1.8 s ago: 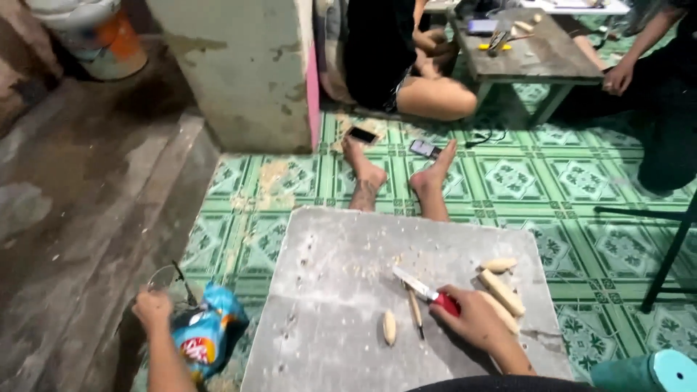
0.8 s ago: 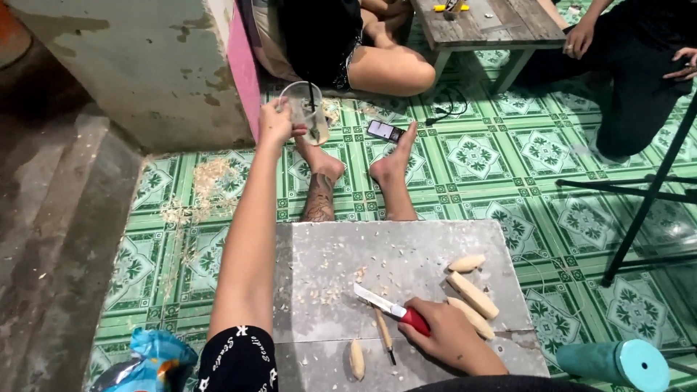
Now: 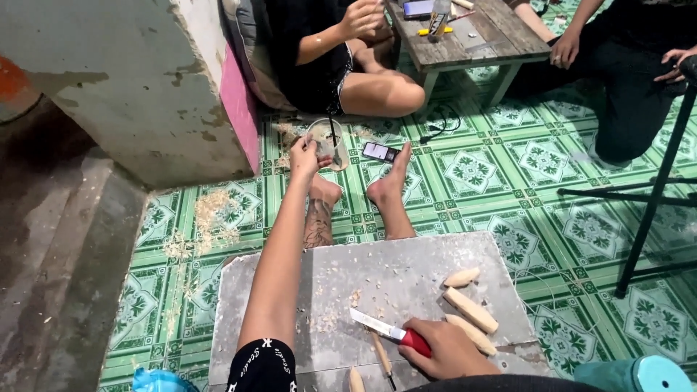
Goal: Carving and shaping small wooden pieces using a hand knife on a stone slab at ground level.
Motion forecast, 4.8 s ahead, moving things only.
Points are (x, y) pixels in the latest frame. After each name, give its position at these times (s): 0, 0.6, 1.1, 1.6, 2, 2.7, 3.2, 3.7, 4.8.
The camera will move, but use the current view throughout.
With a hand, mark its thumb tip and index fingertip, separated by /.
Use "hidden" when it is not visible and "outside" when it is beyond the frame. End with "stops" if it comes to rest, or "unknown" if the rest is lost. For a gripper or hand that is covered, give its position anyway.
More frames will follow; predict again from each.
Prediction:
clear plastic cup with black straw: (328, 145) (332, 141) (331, 139) (328, 142) (325, 146) (344, 148) stops
red-handled knife: (395, 333) (394, 330) (394, 328) (394, 326) (398, 322) (397, 316) (403, 282) (415, 275) (398, 289)
small oval wooden piece: (355, 380) (355, 380) (355, 380) (355, 380) (355, 380) (355, 380) (355, 380) (363, 359) (368, 303)
left hand: (313, 143)/(312, 135) (319, 136)/(319, 132) (318, 135)/(323, 134) (316, 142)/(321, 137) (312, 144)/(317, 139) (320, 183)/(317, 193) (359, 304)/(362, 317) (364, 330)/(366, 312) (378, 290)/(369, 275)
right hand: (405, 351)/(407, 334) (404, 346)/(406, 331) (405, 344)/(407, 330) (406, 341)/(407, 327) (409, 337)/(411, 325) (407, 330)/(411, 317) (414, 296)/(414, 278) (413, 285)/(413, 266) (407, 307)/(402, 282)

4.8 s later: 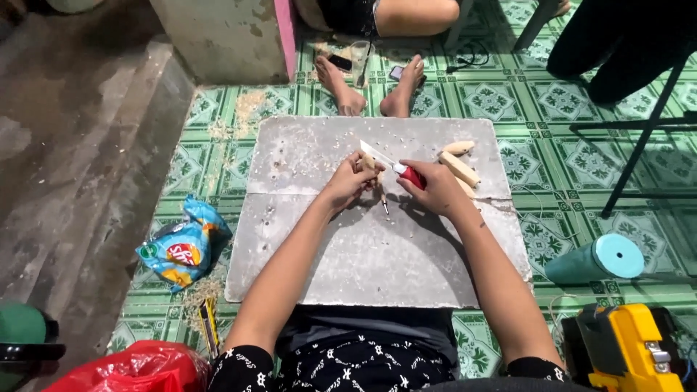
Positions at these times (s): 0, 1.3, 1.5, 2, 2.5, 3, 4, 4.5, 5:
red-handled knife: (396, 167) (388, 177) (387, 174) (385, 179) (387, 177) (386, 177) (376, 180) (375, 181) (380, 173)
left hand: (379, 172)/(372, 160) (397, 192)/(388, 184) (399, 188)/(379, 196) (400, 193)/(386, 186) (398, 189)/(385, 184) (397, 191)/(386, 178) (389, 194)/(370, 180) (392, 191)/(373, 180) (397, 186)/(373, 183)
right hand: (403, 182)/(402, 162) (398, 191)/(393, 169) (398, 190)/(391, 166) (397, 193)/(390, 169) (399, 191)/(391, 165) (399, 191)/(391, 165) (386, 196)/(384, 172) (388, 195)/(382, 168) (391, 190)/(387, 164)

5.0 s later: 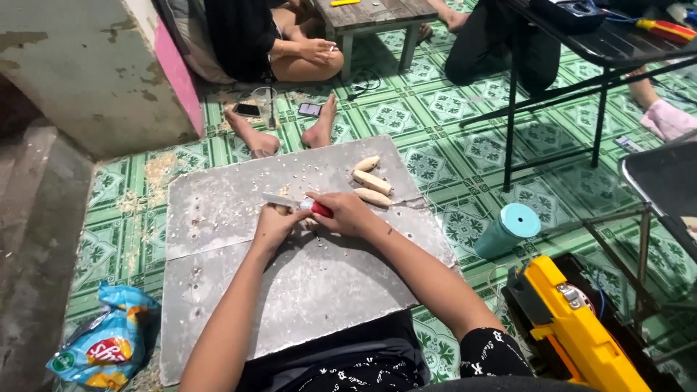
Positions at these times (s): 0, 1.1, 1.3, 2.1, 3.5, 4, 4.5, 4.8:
left hand: (320, 213)/(298, 216) (319, 214)/(303, 221) (322, 211)/(294, 224) (321, 223)/(307, 210) (321, 210)/(299, 224) (319, 212)/(302, 220) (313, 210)/(290, 225) (292, 195)/(298, 213)

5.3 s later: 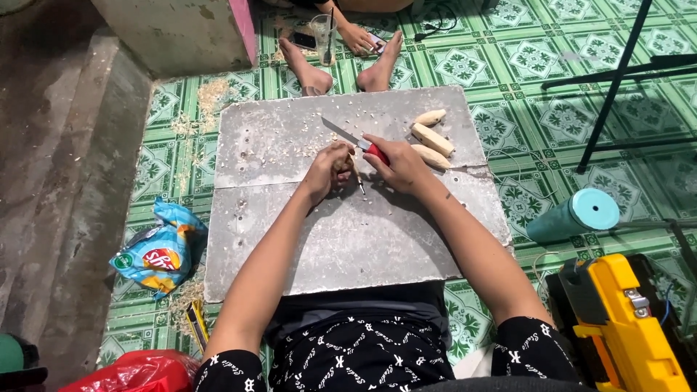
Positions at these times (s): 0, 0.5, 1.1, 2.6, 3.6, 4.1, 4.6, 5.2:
red-handled knife: (362, 144) (356, 155) (353, 165) (355, 162) (354, 156) (351, 165) (351, 161) (351, 158)
left hand: (347, 149)/(352, 152) (364, 172)/(348, 175) (369, 175)/(350, 179) (370, 173)/(350, 174) (365, 167)/(336, 173) (363, 175)/(352, 165) (363, 173)/(347, 172) (364, 169)/(343, 175)
right hand: (367, 157)/(362, 135) (366, 168)/(359, 145) (365, 178)/(355, 150) (367, 174)/(358, 146) (367, 169)/(360, 142) (362, 176)/(353, 150) stops

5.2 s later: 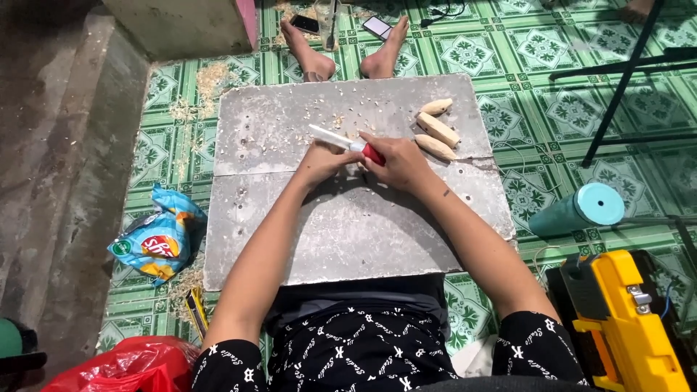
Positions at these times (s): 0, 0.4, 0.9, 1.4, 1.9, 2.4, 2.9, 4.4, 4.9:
small oval wooden piece: (338, 147) (342, 144) (337, 143) (346, 150) (345, 177) (321, 190) stops
low grey slab table: (355, 177) (355, 177) (355, 177) (355, 177) (355, 177) (335, 176) (334, 180) (342, 174) (334, 170)
left hand: (368, 157)/(347, 163) (364, 163)/(344, 166) (371, 151)/(343, 162) (359, 145)/(344, 161) (347, 196)/(347, 171) (267, 253)/(259, 244) (259, 242)/(255, 245) (223, 349)/(253, 335) outside
right hand: (367, 161)/(360, 133) (367, 167)/(357, 138) (370, 155)/(363, 128) (372, 158)/(370, 128) (390, 178)/(388, 163) (410, 276)/(407, 240) (406, 265)/(401, 248) (402, 236)/(401, 219) (395, 239)/(398, 220)

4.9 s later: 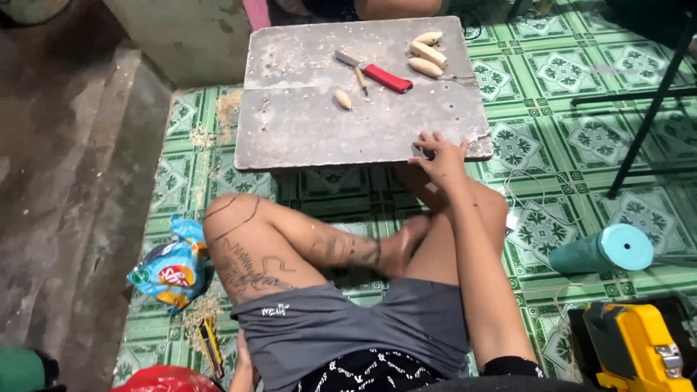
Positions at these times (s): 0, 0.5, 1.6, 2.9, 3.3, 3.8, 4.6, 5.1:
red-handled knife: (372, 72) (372, 72) (372, 72) (376, 55) (377, 41) (358, 58) (359, 76) (367, 79)
small oval wooden piece: (343, 99) (343, 99) (343, 99) hidden (342, 40) (344, 45) (349, 57) (344, 75)
low grey slab table: (359, 87) (361, 81) (372, 80) (369, 74) stops
left hand: (239, 359)/(262, 347) (269, 313)/(240, 293) (257, 145)/(234, 132) (347, 100)/(352, 91) (352, 36)/(346, 38) (354, 53)/(353, 46) (358, 62)/(355, 61) (364, 74)/(360, 78)
right hand: (411, 161)/(414, 145) (410, 168)/(410, 152) (498, 147)/(508, 131) (393, 73)/(378, 51) (386, 60)/(379, 29) (369, 73)/(364, 41) (370, 84)/(363, 57) (376, 88)/(373, 62)

